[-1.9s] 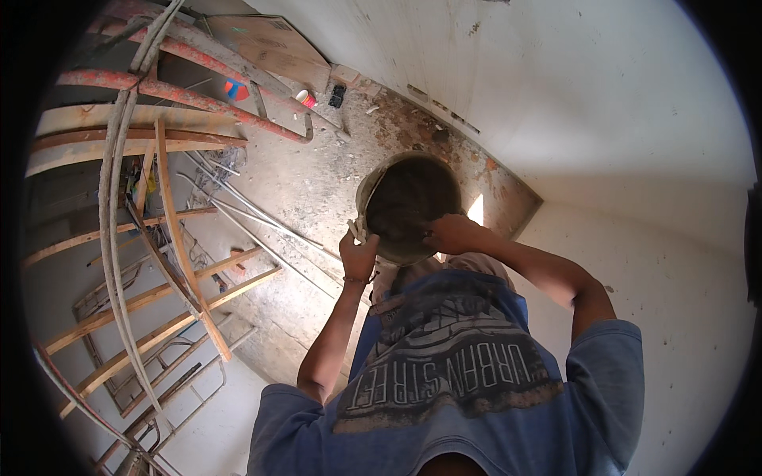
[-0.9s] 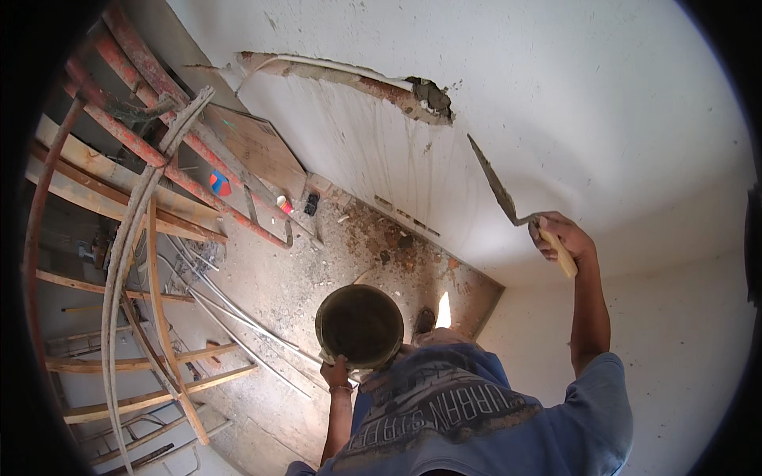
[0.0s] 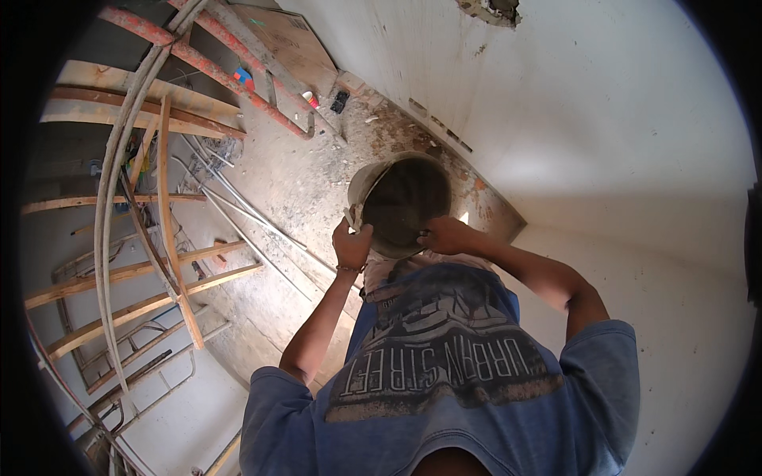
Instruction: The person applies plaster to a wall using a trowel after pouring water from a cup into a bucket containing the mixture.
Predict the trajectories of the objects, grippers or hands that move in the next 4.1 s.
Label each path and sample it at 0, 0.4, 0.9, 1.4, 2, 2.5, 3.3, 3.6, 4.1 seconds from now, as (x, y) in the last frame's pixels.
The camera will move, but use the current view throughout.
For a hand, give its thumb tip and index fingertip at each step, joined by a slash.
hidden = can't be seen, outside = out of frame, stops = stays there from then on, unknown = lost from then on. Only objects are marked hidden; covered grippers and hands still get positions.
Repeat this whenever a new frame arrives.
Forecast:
round mortar bucket: (401, 205) (376, 204) (361, 232) (365, 225) (387, 210) (368, 218) (358, 232) (365, 210) (379, 212)
wooden-handled trowel: (414, 231) (416, 207) (486, 82) (530, 83) (414, 212) (398, 222) (513, 134) (487, 75) (553, 72)
left hand: (366, 224)/(358, 209) (350, 238)/(345, 231) (342, 264)/(340, 262) (344, 255)/(339, 249) (357, 232)/(347, 220) (341, 248)/(336, 242) (336, 262)/(333, 256) (340, 243)/(335, 237) (354, 238)/(349, 231)
right hand: (423, 239)/(429, 231) (446, 223)/(448, 209) (524, 77)/(534, 95) (540, 129)/(539, 130) (434, 224)/(433, 217) (427, 240)/(425, 221) (540, 162)/(540, 175) (503, 87)/(508, 102) (578, 92)/(578, 108)

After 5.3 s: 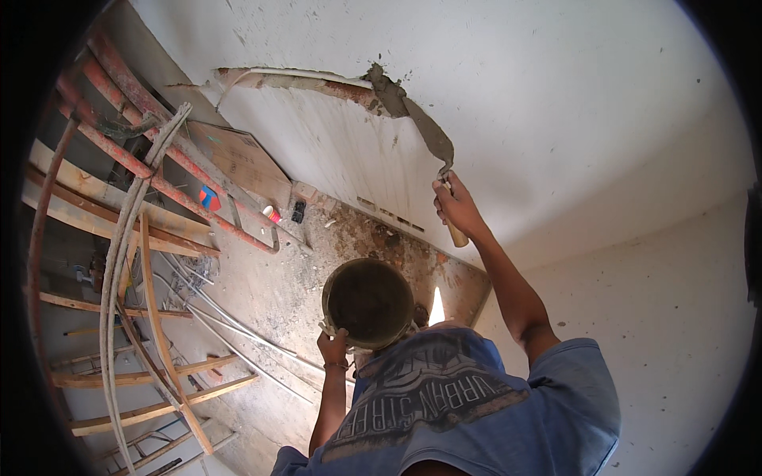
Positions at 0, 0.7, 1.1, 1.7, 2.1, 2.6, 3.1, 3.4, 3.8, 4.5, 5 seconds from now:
wooden-handled trowel: (442, 150) (398, 148) (383, 162) (391, 155) (393, 145) (399, 164) (398, 158) (400, 149) (397, 170) (397, 147) (391, 145)
right hand: (435, 182)/(436, 185) (368, 165)/(374, 163) (350, 182)/(358, 178) (356, 173)/(364, 170) (362, 156)/(369, 154) (369, 188)/(376, 184) (371, 172)/(377, 168) (375, 159)/(379, 157) (368, 187)/(374, 183) (373, 157)/(374, 159) (359, 157)/(366, 155)

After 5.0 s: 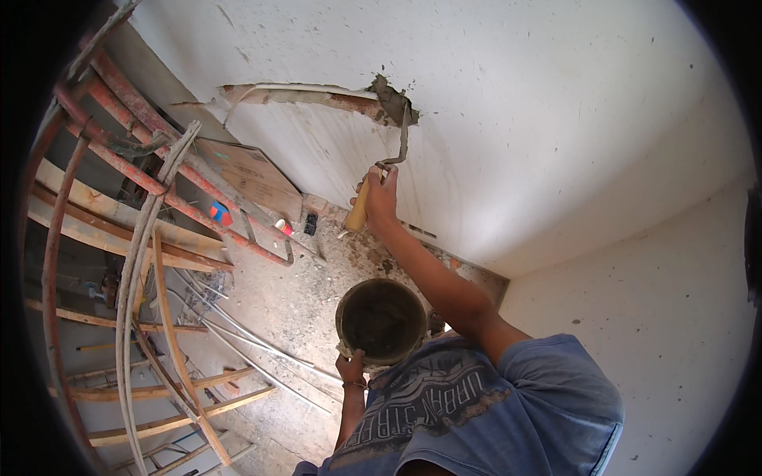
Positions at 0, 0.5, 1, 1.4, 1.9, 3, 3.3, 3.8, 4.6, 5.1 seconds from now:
round mortar bucket: (381, 321) (382, 322) (374, 319) (370, 304) (385, 318) (353, 332) (347, 333) (352, 334) (364, 345) (367, 349)
wooden-handled trowel: (400, 155) (427, 161) (469, 170) (400, 291) (411, 316) (397, 144) (438, 181) (376, 143) (439, 165) (402, 162)
left hand: (360, 350)/(354, 345) (363, 351)/(358, 345) (356, 349)/(350, 343) (345, 332)/(339, 329) (363, 333)/(351, 317) (341, 361)/(337, 360) (335, 360)/(331, 358) (338, 363)/(334, 359) (361, 374)/(358, 372) (370, 381)/(369, 378)
right hand: (369, 168)/(376, 165) (425, 191)/(428, 186) (468, 210)/(463, 206) (430, 303)/(425, 293) (423, 321)/(426, 317) (427, 144)/(437, 157) (468, 188)/(477, 202) (389, 150)/(400, 151) (462, 175)/(472, 169) (428, 162)/(435, 171)

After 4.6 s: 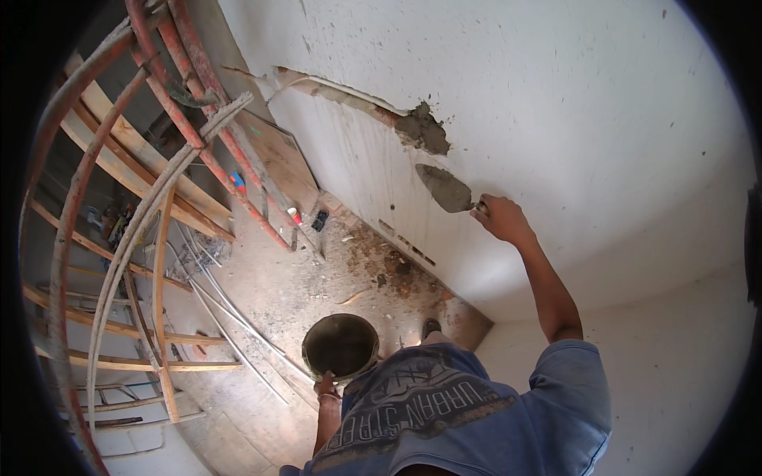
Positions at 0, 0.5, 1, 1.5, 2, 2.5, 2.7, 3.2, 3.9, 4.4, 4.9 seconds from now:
round mortar bucket: (341, 346) (343, 351) (336, 347) (336, 312) (358, 326) (357, 320) (361, 309) (359, 297) (334, 305) (339, 304) (354, 317)
wooden-handled trowel: (456, 198) (424, 186) (387, 219) (379, 232) (439, 144) (459, 147) (422, 233) (359, 306) (347, 318) (355, 302) (372, 324)
left hand: (331, 372)/(328, 370) (338, 381)/(336, 379) (326, 372)/(324, 373) (323, 345)/(321, 340) (342, 352)/(338, 347) (337, 344)/(336, 342) (338, 332)/(338, 331) (330, 318)/(330, 320) (306, 330)/(305, 328) (317, 321)/(308, 309) (323, 332)/(316, 313)
right hand: (474, 212)/(484, 209) (447, 192)/(451, 202) (408, 248)/(410, 244) (402, 246)/(404, 248) (458, 150)/(461, 167) (487, 166)/(493, 183) (450, 262)/(455, 257) (375, 325)/(376, 325) (365, 328)/(365, 326) (366, 319)/(368, 317) (380, 337)/(380, 332)

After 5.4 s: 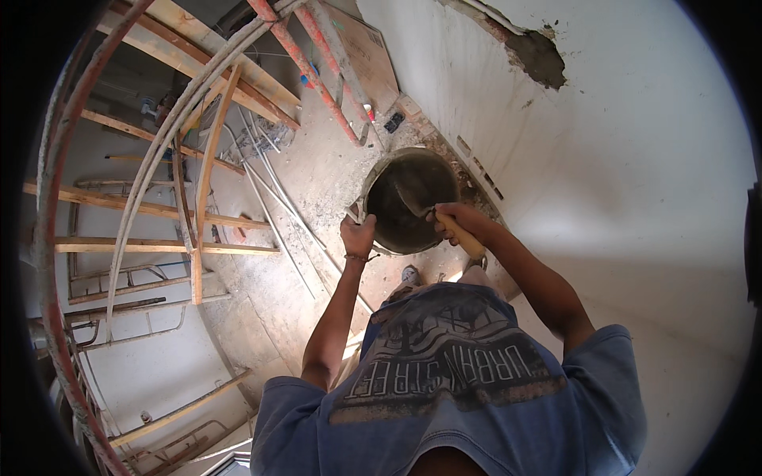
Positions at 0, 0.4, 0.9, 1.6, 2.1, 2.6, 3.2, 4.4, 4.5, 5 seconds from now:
round mortar bucket: (410, 200) (414, 204) (412, 209) (407, 204) (379, 226) (380, 236) (412, 202) (382, 241) (389, 226) (408, 184)
wooden-handled trowel: (420, 207) (426, 234) (414, 223) (418, 239) (407, 153) (514, 220) (422, 230) (555, 213) (521, 213) (429, 208)
left hand: (372, 216)/(368, 204) (378, 217)/(373, 199) (370, 220)/(368, 200) (371, 212)/(364, 201) (351, 241)/(343, 238) (351, 251)/(342, 241) (377, 209)/(374, 189) (349, 246)/(346, 246) (353, 230)/(348, 229) (362, 196)/(359, 181)
right hand: (438, 207)/(433, 219) (424, 232)/(429, 245) (417, 226)/(422, 241) (434, 250)/(438, 239) (464, 155)/(468, 168) (540, 230)/(540, 242) (430, 239)/(432, 226) (573, 225)/(566, 237) (545, 242)/(539, 244) (458, 221)/(454, 213)

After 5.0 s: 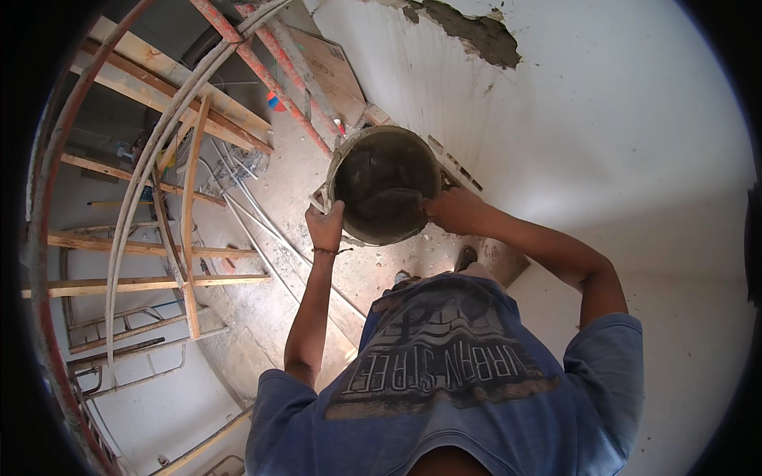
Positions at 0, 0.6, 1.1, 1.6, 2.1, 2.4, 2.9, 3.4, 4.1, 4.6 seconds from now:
round mortar bucket: (383, 184) (385, 203) (363, 247) (372, 249) (374, 218) (382, 260) (365, 232) (362, 238) (362, 237) (379, 199)
wooden-handled trowel: (407, 205) (392, 227) (373, 154) (499, 166) (410, 47) (411, 46) (467, 72) (459, 118) (488, 156) (400, 204)
left hand: (340, 203)/(334, 189) (341, 208)/(341, 206) (326, 263)/(336, 266) (342, 266)/(342, 267) (343, 242)/(343, 245) (350, 279)/(350, 284) (330, 247)/(330, 249) (331, 250)/(334, 253) (333, 250)/(329, 247) (361, 206)/(352, 185)
right hand: (438, 213)/(433, 206) (416, 242)/(417, 237) (419, 131)/(421, 148) (530, 175)/(524, 191) (417, 57)/(426, 60) (421, 57)/(429, 62) (480, 87)/(487, 92) (490, 128)/(500, 126) (529, 177)/(527, 183) (418, 215)/(414, 206)

